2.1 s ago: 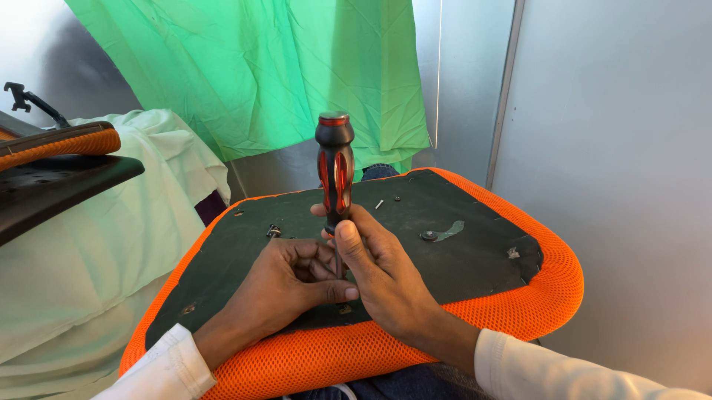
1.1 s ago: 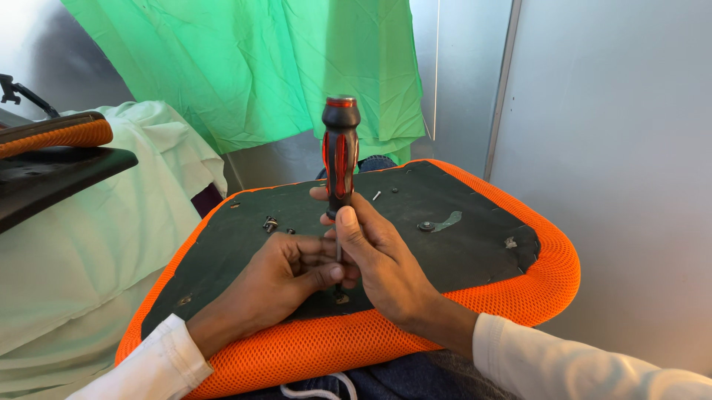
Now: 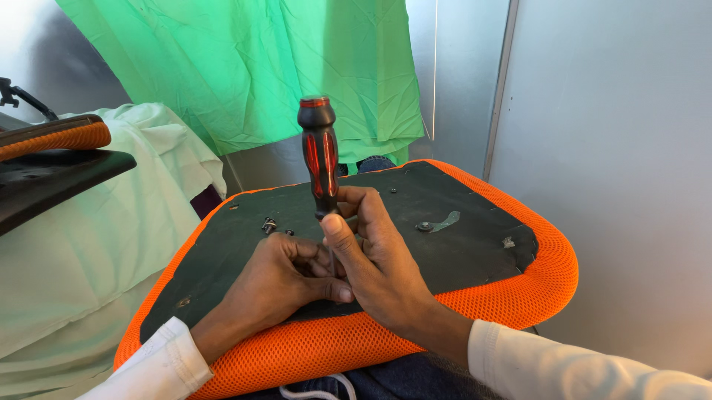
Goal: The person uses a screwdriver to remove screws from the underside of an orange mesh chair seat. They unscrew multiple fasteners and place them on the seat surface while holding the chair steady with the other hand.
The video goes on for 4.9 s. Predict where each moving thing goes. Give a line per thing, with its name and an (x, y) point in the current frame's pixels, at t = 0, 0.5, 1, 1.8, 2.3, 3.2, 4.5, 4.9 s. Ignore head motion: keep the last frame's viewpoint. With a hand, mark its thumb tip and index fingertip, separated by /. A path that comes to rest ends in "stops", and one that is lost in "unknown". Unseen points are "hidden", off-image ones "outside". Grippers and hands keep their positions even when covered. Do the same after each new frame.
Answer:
red and black screwdriver: (323, 180) (335, 177) (334, 177) (338, 176) (331, 175) (327, 174) (326, 176) (333, 173)
left hand: (347, 294)/(346, 283) (348, 286)/(349, 277) (352, 283)/(353, 280) (347, 282)/(342, 275) (349, 283)/(352, 278) (347, 282)/(341, 273) (340, 278)/(359, 268) (346, 277)/(349, 269)
right hand: (331, 222)/(327, 202) (337, 219)/(321, 200) (344, 208)/(313, 198) (338, 215)/(320, 209) (338, 215)/(323, 199) (336, 219)/(323, 199) (331, 223)/(312, 200) (329, 219)/(317, 199)

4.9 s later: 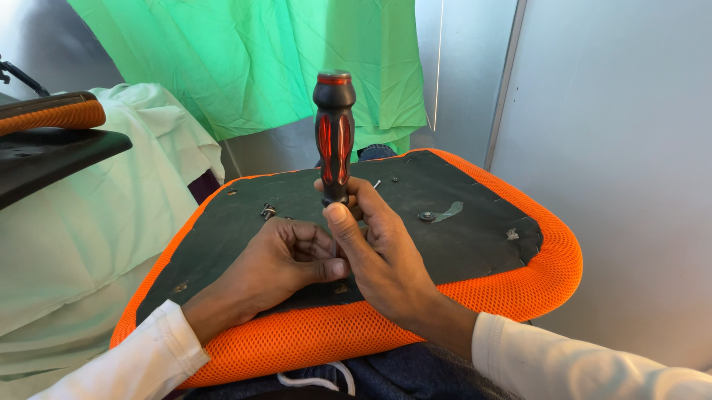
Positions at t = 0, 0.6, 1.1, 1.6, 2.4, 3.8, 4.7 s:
red and black screwdriver: (335, 161) (332, 162) (323, 162) (328, 160) (335, 158) (310, 165) (300, 168)
right hand: (330, 208)/(317, 187) (333, 208)/(314, 189) (331, 210)/(312, 192) (331, 205)/(310, 195) (331, 206)/(322, 180) (327, 213)/(312, 195) (315, 222)/(309, 215)

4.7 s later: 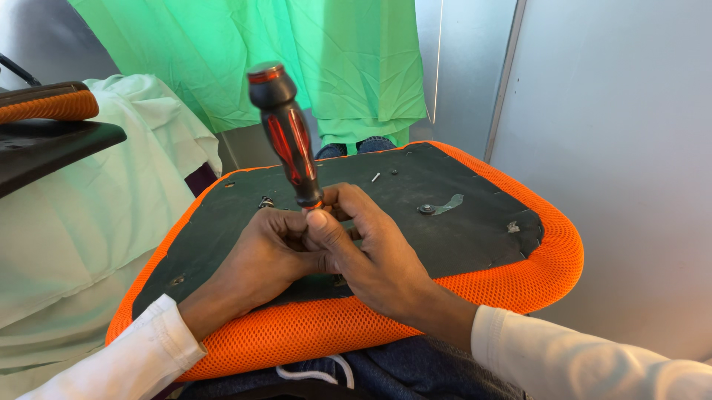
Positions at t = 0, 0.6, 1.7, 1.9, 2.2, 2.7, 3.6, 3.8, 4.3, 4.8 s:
red and black screwdriver: (297, 160) (337, 149) (342, 151) (351, 154) (355, 150) (316, 150) (302, 151) (290, 154) (319, 152) (340, 147)
right hand: (313, 215)/(307, 208) (324, 207)/(313, 205) (329, 205)/(313, 212) (322, 210)/(311, 212) (324, 208)/(314, 209) (312, 221)/(319, 217) (314, 227)/(320, 203) (318, 226)/(317, 203) (317, 215)/(323, 181) (338, 195)/(323, 174)

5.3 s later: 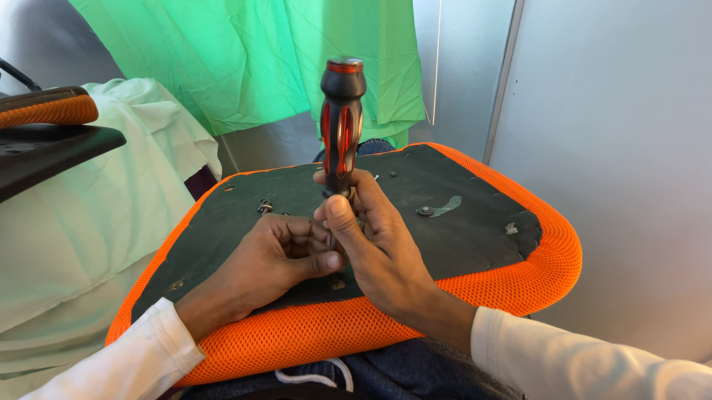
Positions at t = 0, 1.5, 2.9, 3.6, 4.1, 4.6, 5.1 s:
red and black screwdriver: (339, 152) (382, 159) (342, 152) (318, 152) (326, 153) (322, 147) (315, 151)
left hand: (339, 261)/(346, 252) (338, 271)/(347, 257) (334, 274)/(334, 262) (333, 271)/(342, 268) (336, 266)/(345, 263) (338, 264)/(335, 259) (335, 265)/(344, 257)
right hand: (333, 202)/(317, 181) (347, 196)/(340, 184) (340, 179)/(317, 196) (306, 200)/(300, 179) (321, 193)/(303, 175) (322, 192)/(309, 179) (322, 189)/(306, 171)

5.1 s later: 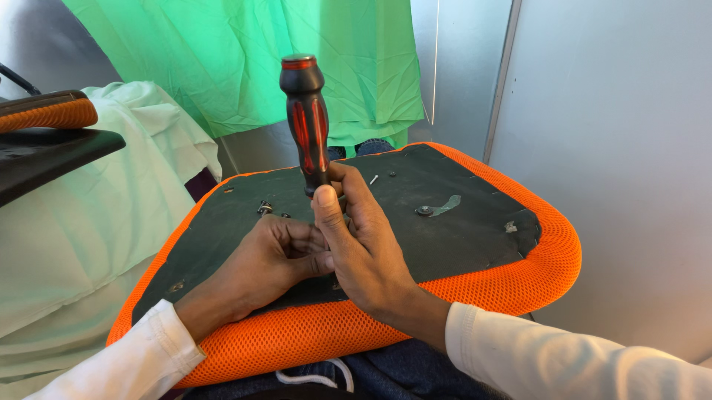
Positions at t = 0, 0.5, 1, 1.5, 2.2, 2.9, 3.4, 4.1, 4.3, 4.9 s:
red and black screwdriver: (313, 149) (318, 148) (319, 149) (320, 147) (295, 155) (322, 149) (313, 149) (297, 150) (304, 148) (315, 147)
right hand: (319, 187)/(303, 170) (316, 195)/(303, 177) (318, 196)/(306, 182) (315, 193)/(305, 181) (307, 201)/(299, 181) stops

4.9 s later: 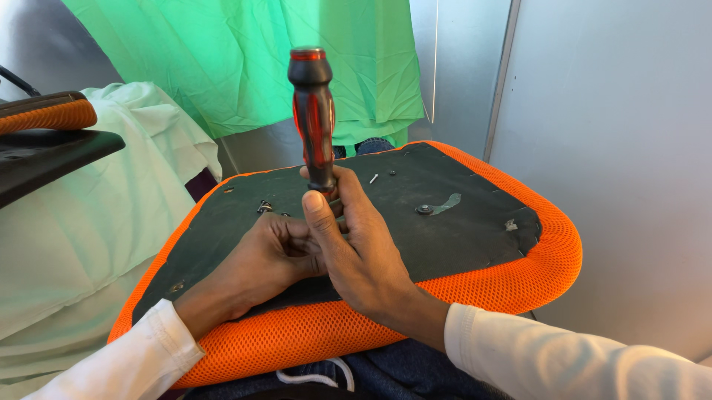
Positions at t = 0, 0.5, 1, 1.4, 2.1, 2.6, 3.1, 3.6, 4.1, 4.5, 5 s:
red and black screwdriver: (317, 147) (326, 148) (322, 147) (326, 147) (320, 146) (315, 146) (298, 149) (324, 146) (329, 143) (304, 147) (309, 147)
right hand: (309, 196)/(304, 175) (311, 197)/(305, 182) (312, 197)/(303, 184) (317, 196)/(309, 180) (315, 197)/(305, 184) (313, 195)/(308, 175) (310, 198)/(304, 175) (312, 197)/(304, 178) (321, 189)/(324, 171) (311, 197)/(307, 167) (312, 197)/(309, 176)

